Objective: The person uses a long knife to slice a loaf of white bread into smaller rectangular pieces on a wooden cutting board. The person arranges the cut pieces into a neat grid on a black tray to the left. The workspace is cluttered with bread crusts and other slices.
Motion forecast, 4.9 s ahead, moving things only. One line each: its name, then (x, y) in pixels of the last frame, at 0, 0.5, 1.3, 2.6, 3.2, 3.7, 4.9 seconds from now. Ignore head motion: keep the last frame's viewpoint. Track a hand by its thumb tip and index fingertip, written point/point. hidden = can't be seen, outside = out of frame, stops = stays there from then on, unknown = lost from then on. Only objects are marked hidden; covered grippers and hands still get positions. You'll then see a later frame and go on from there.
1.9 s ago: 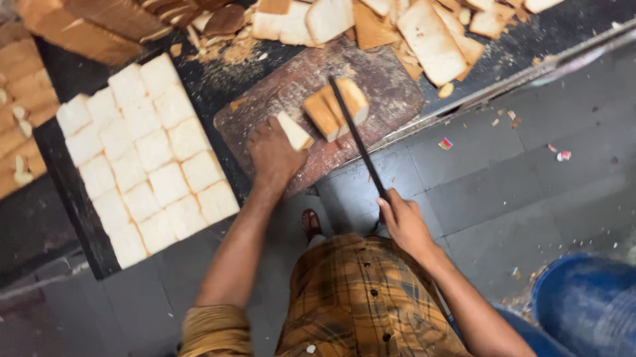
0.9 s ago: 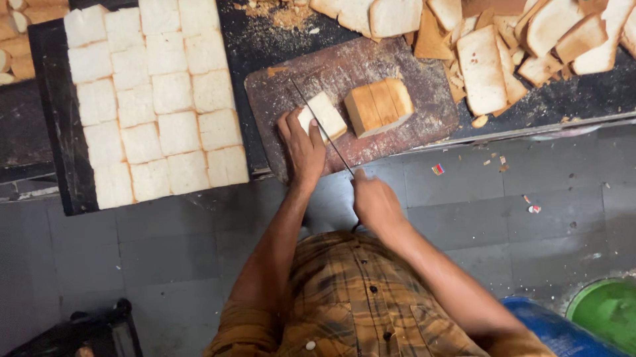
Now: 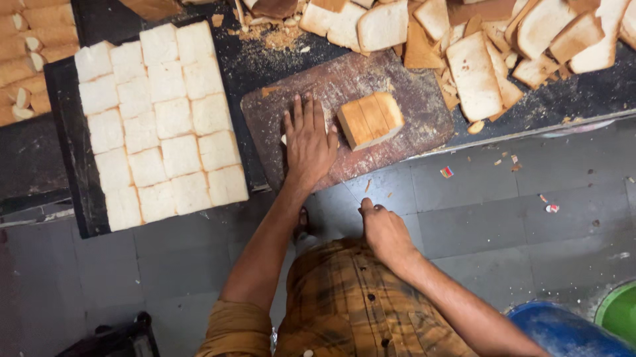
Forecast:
long dark-bladed knife: (350, 188) (339, 175) (356, 197) (398, 174) (337, 160) (337, 158) (328, 164)
white bread block: (309, 132) (309, 127) (315, 130) (134, 184) (100, 211) (115, 219) (105, 211)
left hand: (332, 128)/(314, 99) (334, 125)/(318, 97) (340, 121)/(319, 95) (134, 171)/(106, 163) (115, 206)/(84, 200) (112, 205)/(91, 198) (113, 205)/(100, 189)
right hand: (364, 209)/(366, 206) (357, 201)/(361, 197) (398, 251)/(400, 234) (399, 230)/(401, 234) (337, 220)/(341, 225) (335, 219)/(341, 228) (328, 219)/(335, 228)

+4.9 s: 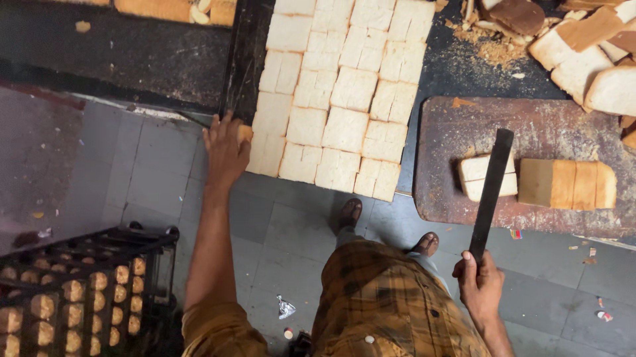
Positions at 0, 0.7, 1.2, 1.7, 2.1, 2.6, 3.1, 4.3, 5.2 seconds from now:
long dark-bladed knife: (490, 197) (482, 197) (540, 220) (553, 239) (570, 215) (517, 197) (494, 195) (631, 264) (490, 152)
white bread block: (235, 142) (234, 147) (223, 158) stops
white bread block: (487, 177) (487, 177) (487, 177) (483, 182) (436, 143) (233, 110) (238, 115) (210, 104) (210, 104)
white bread block: (555, 183) (555, 183) (555, 183) (555, 183) (555, 183) (555, 183) (555, 183) (542, 185) (491, 167)
white bread block: (581, 185) (581, 185) (581, 185) (581, 185) (581, 185) (581, 185) (581, 185) (564, 187) (494, 176)
white bread block with rounded crust: (604, 186) (604, 186) (604, 186) (604, 186) (604, 186) (604, 186) (604, 186) (554, 177) (536, 163)
left hand: (246, 139)/(240, 118) (257, 140)/(248, 131) (410, 198)/(397, 153) (493, 207)/(498, 175) (451, 163)/(437, 130) (253, 111)/(232, 94) (251, 106)/(234, 88) (541, 204)/(569, 153) (473, 197)/(484, 181)
right hand: (466, 250)/(464, 261) (456, 252)/(453, 261) (495, 271)/(487, 275) (521, 285)/(513, 289) (523, 271)/(515, 273) (473, 252)/(467, 254) (449, 246)/(443, 249) (564, 298)/(552, 300) (497, 217)/(496, 216)

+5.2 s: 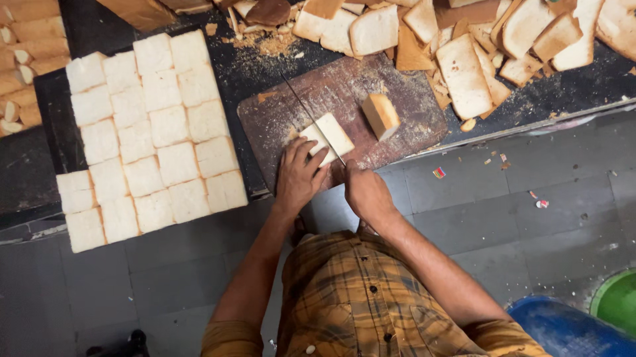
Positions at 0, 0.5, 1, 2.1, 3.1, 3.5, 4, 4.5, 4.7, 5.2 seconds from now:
long dark-bladed knife: (317, 126) (328, 145) (349, 163) (445, 189) (319, 119) (334, 141) (335, 144) (324, 133) (351, 176) (409, 185)
white bread block: (326, 138) (326, 137) (332, 136) (346, 145) (336, 134) (338, 131) (333, 130) (334, 130) (336, 129) (348, 134)
white bread block: (329, 144) (329, 143) hidden (344, 155) (338, 140) (340, 138) hidden hidden hidden (345, 145)
left hand: (327, 168)/(325, 151) (327, 168)/(327, 151) (355, 139)/(352, 129) (332, 155)/(363, 126) (328, 139)/(315, 120) (328, 139)/(319, 124) (359, 127)/(343, 95) (354, 127)/(342, 98) (354, 125)/(342, 97) (363, 157)/(351, 121)
right hand: (352, 175)/(353, 174) (359, 190)/(361, 185) (368, 186)/(368, 182) (446, 242)/(448, 250) (356, 177)/(355, 173) (366, 191)/(366, 185) (362, 180)/(359, 176) (356, 176)/(353, 173) (383, 210)/(381, 223) (423, 233)/(428, 239)

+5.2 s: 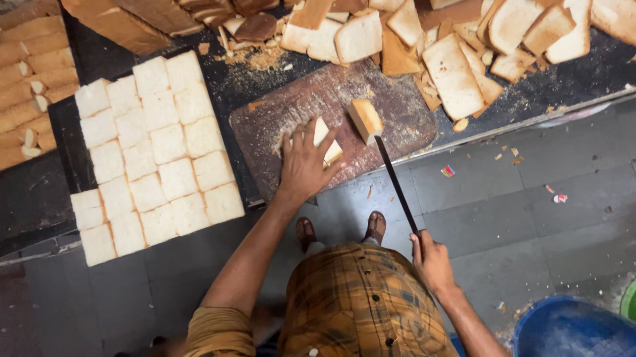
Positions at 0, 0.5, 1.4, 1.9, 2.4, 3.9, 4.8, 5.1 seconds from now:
long dark-bladed knife: (397, 187) (381, 171) (375, 154) (374, 170) (364, 178) (384, 164) (320, 149) (308, 152)
white bread block: (322, 142) (316, 140) (91, 164) (107, 171) (104, 172) (64, 186) stops
white bread block: (329, 154) (329, 154) (329, 154) (329, 154) (329, 154) (290, 148) (77, 146) (84, 147)
left hand: (345, 162)/(332, 127) (336, 157)/(327, 127) (106, 157)/(76, 156) (89, 153)/(87, 156) (106, 159)/(106, 158) (309, 157)/(294, 131) (96, 138)/(77, 135) (102, 138)/(87, 138)
right hand: (413, 236)/(419, 242) (394, 221)/(398, 228) (360, 216)/(361, 221) (349, 230)/(350, 234) (339, 235)/(340, 241) (388, 216)/(389, 226) (310, 212)/(311, 216) (301, 214)/(302, 221)

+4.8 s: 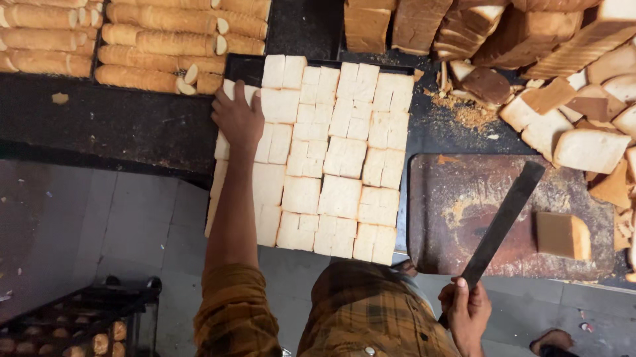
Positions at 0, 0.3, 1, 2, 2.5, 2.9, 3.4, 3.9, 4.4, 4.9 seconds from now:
long dark-bladed knife: (501, 226) (486, 223) (494, 235) (604, 294) (546, 249) (520, 211) (508, 222) (501, 222) (572, 307) (547, 253)
white bread block: (240, 96) (243, 98) (236, 107) (227, 96) stops
white bread block with rounded crust: (563, 236) (563, 236) (563, 236) (571, 245) (535, 235) (519, 225) (529, 228) (539, 225) (534, 233) (544, 232)
left hand: (258, 94)/(238, 81) (259, 95)/(241, 86) (253, 104)/(249, 93) (546, 265)/(557, 205) (524, 231)/(517, 193) (505, 216)/(494, 193) (511, 220)/(500, 194) (557, 235)/(567, 200) (511, 256)/(542, 214) (529, 251)/(530, 204)
right hand: (462, 280)/(454, 281) (451, 278)/(444, 282) (452, 288)/(444, 292) (546, 331)/(532, 328) (546, 311)/(543, 312) (523, 268)/(522, 265) (517, 287)/(517, 283) (510, 282)/(509, 274) outside (545, 314)/(542, 313)

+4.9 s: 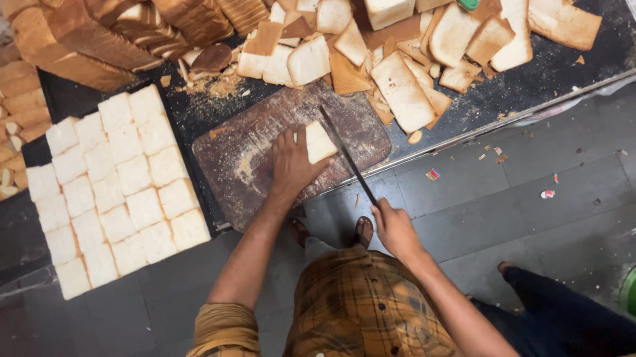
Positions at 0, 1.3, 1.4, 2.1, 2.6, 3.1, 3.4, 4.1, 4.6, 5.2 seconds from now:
long dark-bladed knife: (349, 157) (307, 143) (307, 144) (409, 203) (404, 170) (330, 124) (283, 123) (308, 119) (318, 115) (320, 115)
white bread block with rounded crust: (316, 143) (308, 139) (306, 140) (318, 138) (321, 135) (191, 126) (21, 147) (48, 146) (55, 148) (61, 147)
left hand: (331, 164)/(301, 126) (320, 133)/(297, 111) (325, 133)/(305, 108) (341, 146)/(323, 113) (340, 152)/(330, 124) (222, 132)/(189, 113) (48, 136)/(8, 135) (65, 132)/(40, 136) (65, 130)/(48, 137) (70, 136)/(48, 137)
right hand: (373, 209)/(378, 209) (341, 186)/(340, 182) (341, 186)/(340, 181) (425, 250)/(432, 252) (414, 219)/(419, 230) (340, 182)/(346, 189) (305, 159)/(313, 158) (330, 167)/(336, 169) (335, 166)/(341, 166) (336, 165)/(344, 170)

